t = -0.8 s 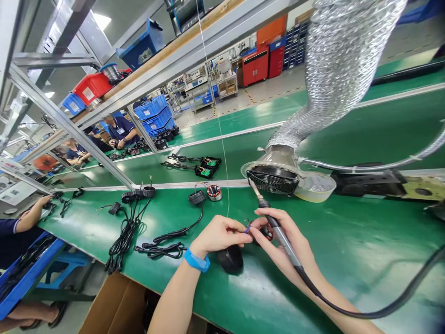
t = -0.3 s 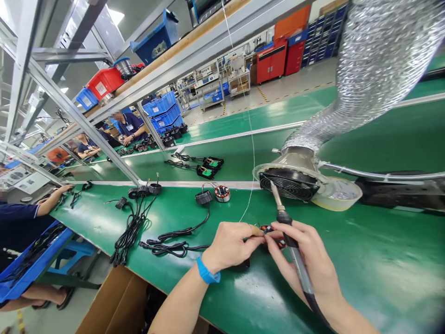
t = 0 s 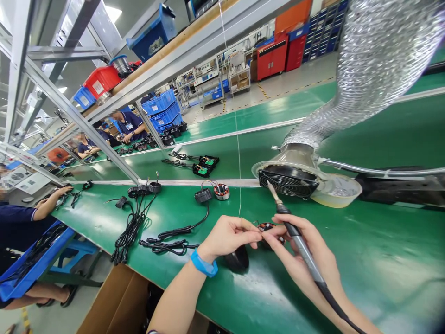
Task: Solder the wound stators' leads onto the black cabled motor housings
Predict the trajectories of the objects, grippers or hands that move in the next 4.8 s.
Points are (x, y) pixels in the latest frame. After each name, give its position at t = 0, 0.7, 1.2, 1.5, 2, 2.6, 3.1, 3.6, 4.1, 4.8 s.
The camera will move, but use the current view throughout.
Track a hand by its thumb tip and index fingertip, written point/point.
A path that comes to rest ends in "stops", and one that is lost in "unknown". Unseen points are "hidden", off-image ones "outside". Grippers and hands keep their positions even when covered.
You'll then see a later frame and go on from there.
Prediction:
gray soldering iron: (295, 235) (295, 240) (291, 243) (287, 240) (329, 245) (326, 237) (331, 241) (336, 243) (336, 243) (332, 243)
black cabled motor housing: (236, 258) (237, 271) (236, 266) (236, 262) (236, 256) stops
thin silver solder wire: (238, 144) (230, 149) (229, 146) (230, 144) (225, 143) (226, 145) stops
left hand: (267, 237)/(260, 237) (277, 250)/(264, 251) (271, 243)/(260, 246) (263, 233)/(257, 239) (255, 224)/(251, 229) stops
right hand: (266, 230)/(273, 217) (269, 231)/(270, 218) (269, 230)/(268, 218) (268, 229)/(265, 218) (295, 227)/(284, 229) (298, 222)/(286, 228) (299, 224)/(288, 230) (305, 225)/(293, 230) (303, 225)/(292, 230) (298, 224)/(286, 228)

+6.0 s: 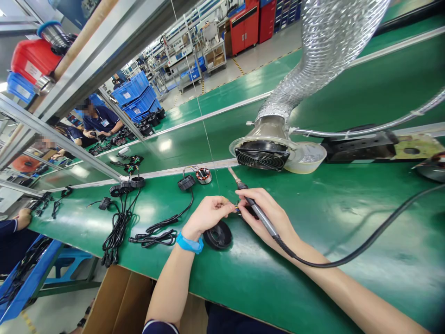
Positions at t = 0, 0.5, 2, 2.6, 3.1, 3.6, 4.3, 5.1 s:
gray soldering iron: (257, 209) (277, 214) (307, 222) (282, 214) (258, 209) (255, 213) (267, 211) (275, 214)
right hand: (244, 204)/(235, 194) (257, 204)/(252, 198) (280, 206)/(270, 211) (260, 201)/(253, 193) (243, 205)/(237, 191) (243, 209)/(235, 196) (249, 208)/(248, 193) (256, 204)/(254, 191)

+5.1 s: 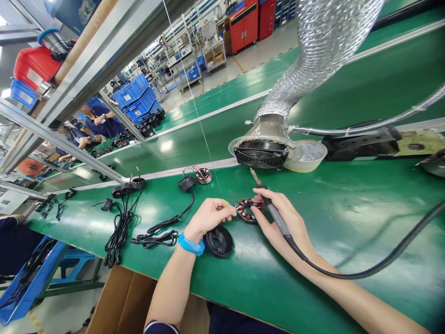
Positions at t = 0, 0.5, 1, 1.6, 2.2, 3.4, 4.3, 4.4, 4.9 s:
gray soldering iron: (274, 213) (309, 234) (311, 228) (306, 233) (314, 233) (255, 208) (256, 209) (257, 208) (257, 213)
thin silver solder wire: (204, 135) (204, 135) (205, 135) (205, 136) (205, 136) (198, 130) (198, 149) (199, 149) (206, 150)
right hand: (255, 204)/(253, 190) (276, 217)/(268, 222) (277, 212)/(268, 217) (273, 215)/(264, 221) (281, 214)/(269, 219) (245, 211)/(238, 193) (245, 212)/(238, 193) (245, 213)/(238, 193) (244, 218)/(237, 198)

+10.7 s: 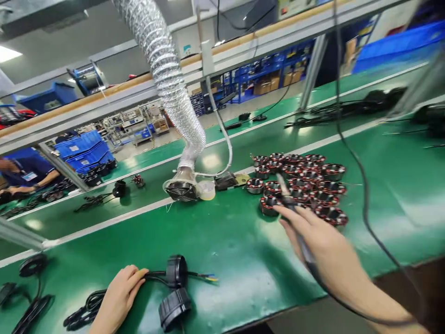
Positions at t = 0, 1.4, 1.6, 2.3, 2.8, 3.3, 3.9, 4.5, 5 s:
gray soldering iron: (298, 227) (237, 237) (231, 237) (206, 238) (204, 238) (208, 234) stops
copper-wound stator ring: (271, 205) (227, 233) (221, 233) (195, 234) stops
black cabled motor housing: (177, 272) (158, 254) (158, 254) (158, 254) (158, 254) (158, 254) (158, 254) (158, 254) (153, 256)
thin silver solder wire: hidden (160, 180) (153, 172) (125, 141) hidden hidden (148, 181) (159, 182) (160, 183)
left hand: (144, 277)/(150, 271) (165, 210)/(158, 212) (148, 208)/(145, 212) (172, 224)/(171, 232) (185, 236)/(181, 245) (189, 229)/(186, 236) (186, 235)/(186, 242) (185, 234)/(181, 251) (185, 264)/(185, 266)
right hand: (289, 223)/(278, 208) (235, 248)/(223, 225) (226, 247)/(216, 224) (195, 242)/(193, 223) (195, 247)/(192, 224) (194, 244)/(193, 224) (192, 241)/(192, 226) stops

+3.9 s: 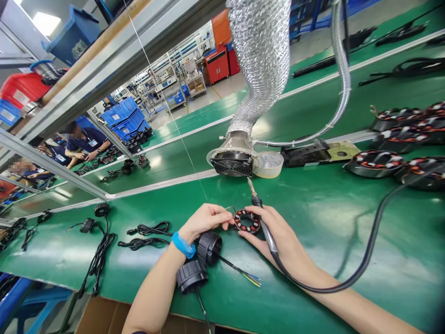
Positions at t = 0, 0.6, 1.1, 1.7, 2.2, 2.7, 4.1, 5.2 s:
gray soldering iron: (265, 225) (269, 228) (269, 227) (248, 221) (251, 212) (246, 218) (279, 223) (284, 219)
copper-wound stator ring: (247, 221) (249, 219) (249, 219) (240, 219) (239, 220) (236, 223) (242, 221) (242, 221)
black cabled motor housing: (209, 248) (209, 248) (203, 248) (196, 239) (196, 237) (198, 239) (204, 236) (204, 235)
thin silver solder wire: (186, 150) (200, 152) (201, 153) (198, 138) (193, 145) (191, 145) (187, 148) (188, 148)
left hand: (238, 220)/(235, 226) (239, 221)/(231, 237) (239, 256)/(237, 257) (225, 216)/(225, 218) (225, 210)/(224, 213) (228, 212)/(224, 219) (224, 209)/(221, 216) (225, 209)/(220, 217)
right hand: (244, 227)/(246, 209) (244, 226)/(246, 210) (243, 226)/(247, 209) (229, 214)/(226, 202) (228, 210)/(233, 199) (229, 212)/(224, 203) (253, 209)/(243, 215) (257, 204)/(247, 211)

